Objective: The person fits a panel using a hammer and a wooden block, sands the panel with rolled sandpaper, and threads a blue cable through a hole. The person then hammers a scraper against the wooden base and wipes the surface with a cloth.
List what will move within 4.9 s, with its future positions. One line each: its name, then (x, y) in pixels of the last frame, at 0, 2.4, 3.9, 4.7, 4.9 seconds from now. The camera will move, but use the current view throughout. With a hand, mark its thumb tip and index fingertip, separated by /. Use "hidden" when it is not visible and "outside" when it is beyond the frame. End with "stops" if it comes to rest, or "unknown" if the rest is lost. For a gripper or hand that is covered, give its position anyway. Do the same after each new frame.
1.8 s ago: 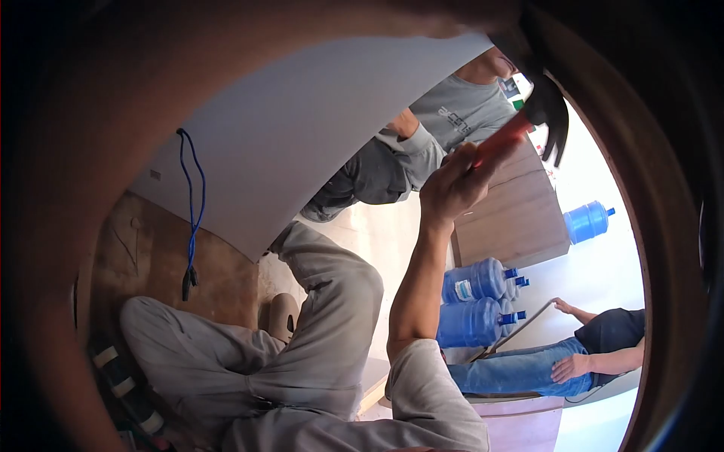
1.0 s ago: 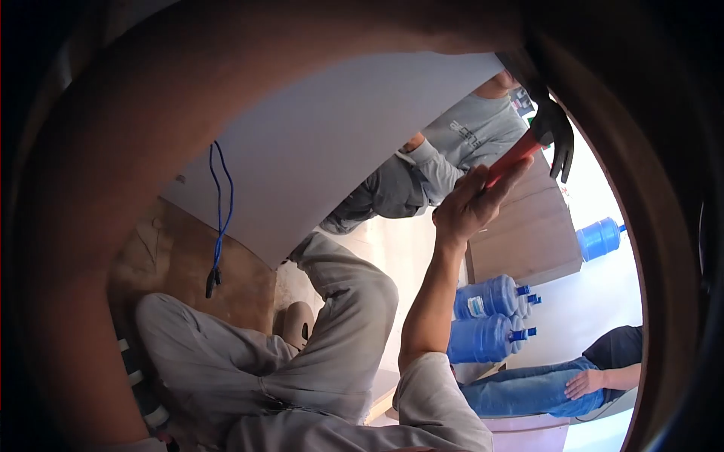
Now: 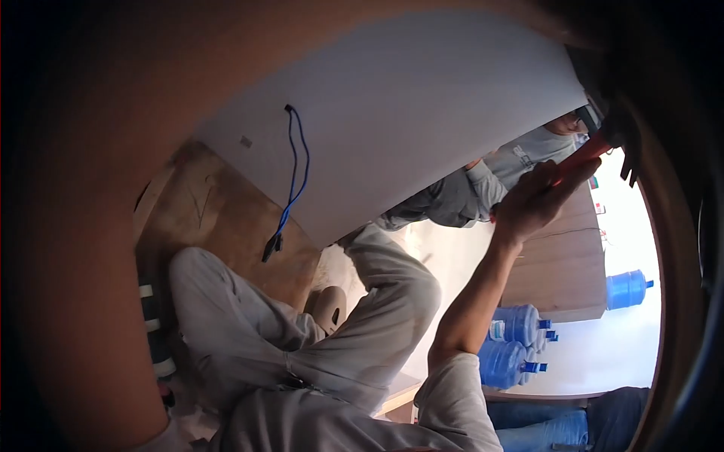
claw hammer with red handle: (588, 153) hidden (163, 319) stops
dark metal scraper plate: (586, 68) hidden (182, 411) stops
cut-open green and white tin can: hidden hidden (129, 407) (109, 412) (97, 423)

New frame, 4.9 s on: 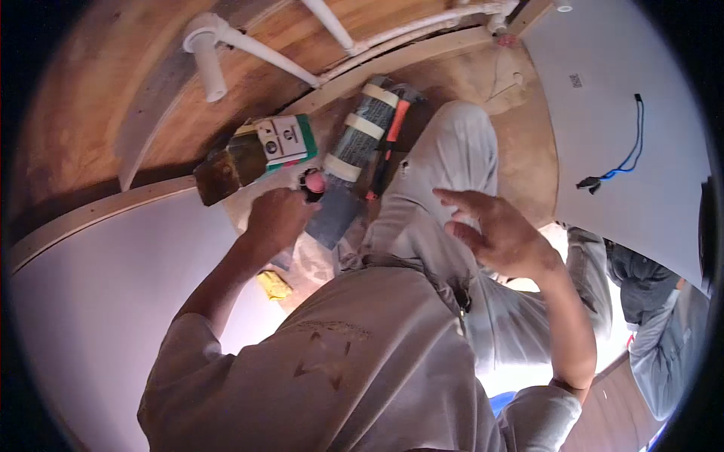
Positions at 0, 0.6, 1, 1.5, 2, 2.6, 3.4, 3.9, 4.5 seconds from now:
taped sandpaper roll: (361, 132) (356, 122) (613, 39) hidden hidden hidden hidden hidden hidden
left hand: (308, 198)/(295, 190) (347, 150)/(332, 107) (610, 104)/(563, 29) unknown
right hand: (452, 226)/(440, 192) (624, 353)/(643, 304) unknown

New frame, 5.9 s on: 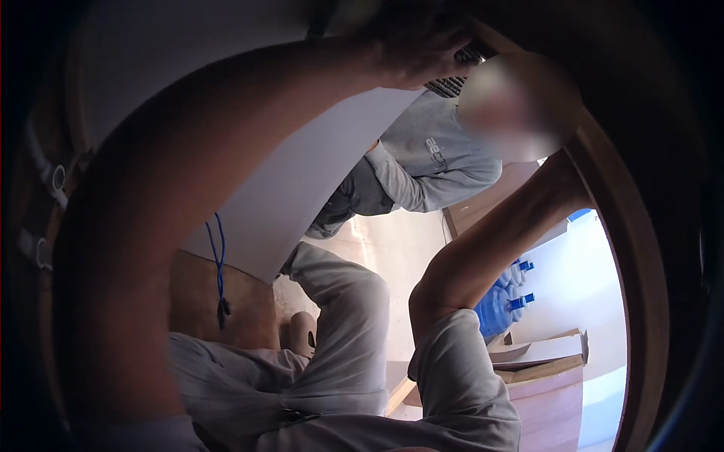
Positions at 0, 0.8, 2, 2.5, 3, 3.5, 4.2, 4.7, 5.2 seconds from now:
taped sandpaper roll: (407, 45) (345, 104) (227, 4) (359, 61) (301, 21) (292, 20) (306, 32) (259, 15) (332, 64)
left hand: (429, 72)/(473, 62) (376, 125)/(408, 114) (220, 15)/outside (393, 74)/(440, 56) (296, 27)/outside (284, 22)/outside (322, 57)/(406, 21) (253, 19)/outside (347, 87)/(408, 72)

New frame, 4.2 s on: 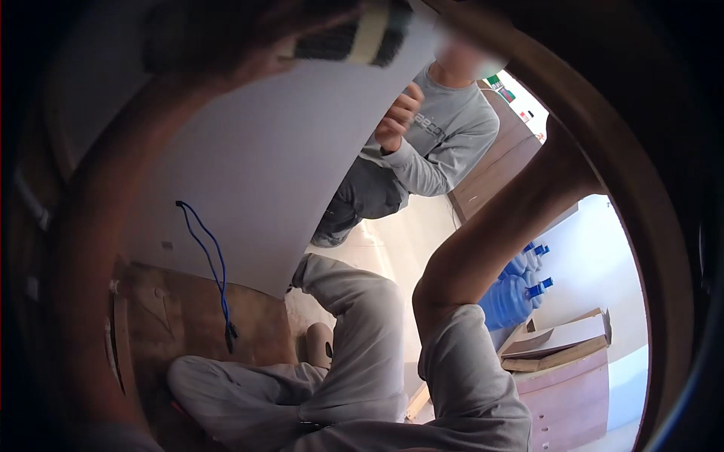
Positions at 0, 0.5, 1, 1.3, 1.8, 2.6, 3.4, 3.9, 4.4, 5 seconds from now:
taped sandpaper roll: (277, 32) (226, 22) (310, 61) (309, 20) (296, 73) (301, 143) (334, 80) (387, 50) (325, 95) (314, 136)
left hand: (300, 56)/(377, 3) (224, 28)/outside (330, 83)/(390, 57) (278, 13)/outside (334, 88)/(381, 68) (334, 167)/(359, 163) (371, 95)/(414, 82) (384, 46)/(444, 34) (367, 103)/(405, 94) (347, 151)/(381, 139)
right hand: (580, 73)/(631, 86) (586, 90)/(628, 100) (595, 84)/(638, 94) (600, 97)/(631, 99) (597, 97)/(621, 97) (595, 83)/(615, 77) (620, 92)/(640, 85) (616, 101)/(631, 86) (613, 110)/(622, 93) (472, 86)/(467, 69)

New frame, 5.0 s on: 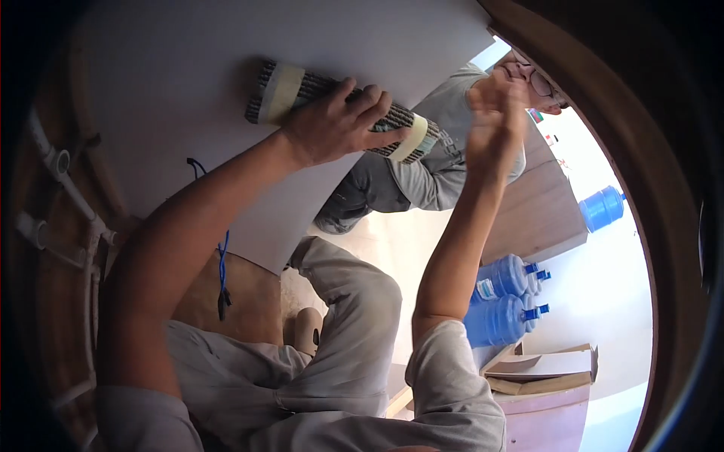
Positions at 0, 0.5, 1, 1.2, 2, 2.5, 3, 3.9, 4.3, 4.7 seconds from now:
taped sandpaper roll: (342, 112) (344, 109) (341, 109) (341, 108) (370, 38) (355, 23) (355, 19) (352, 19) (349, 19) (346, 22)
left hand: (373, 133)/(410, 127) (372, 132)/(410, 127) (373, 133)/(407, 126) (372, 132)/(405, 124) (366, 56)/(428, 49) (335, 57)/(426, 28) (334, 54)/(429, 26) (338, 56)/(431, 27) (333, 57)/(431, 27) (336, 50)/(429, 26)
right hand: (513, 90)/(509, 73) (416, 84)/(416, 75) (422, 71)/(421, 72) (417, 75)/(421, 61) (464, 53)/(442, 47) (471, 70)/(429, 57) (463, 81)/(409, 67) (464, 77)/(417, 55) (466, 73)/(415, 56) (501, 45)/(462, 19)

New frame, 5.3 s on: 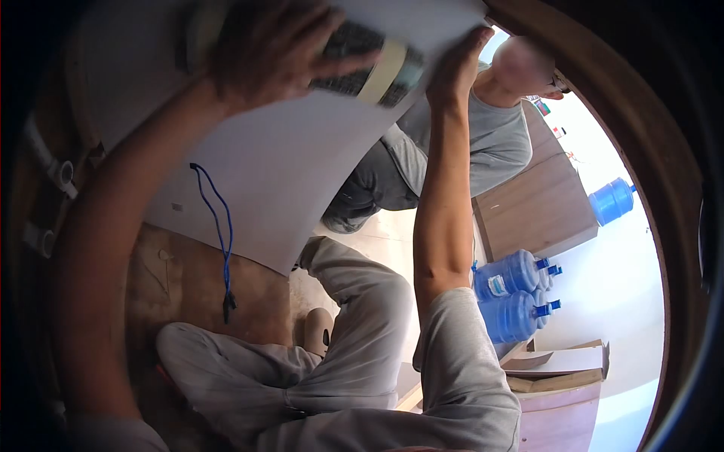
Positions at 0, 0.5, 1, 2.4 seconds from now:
taped sandpaper roll: (305, 54) (272, 122) (310, 100) (288, 17)
left hand: (319, 66)/(383, 57) (296, 146)/(331, 146) (326, 113)/(375, 107) (272, 31)/outside
right hand: (489, 44)/(470, 23) (488, 30)/(461, 9) (483, 30)/(476, 18) (480, 32)/(454, 18)

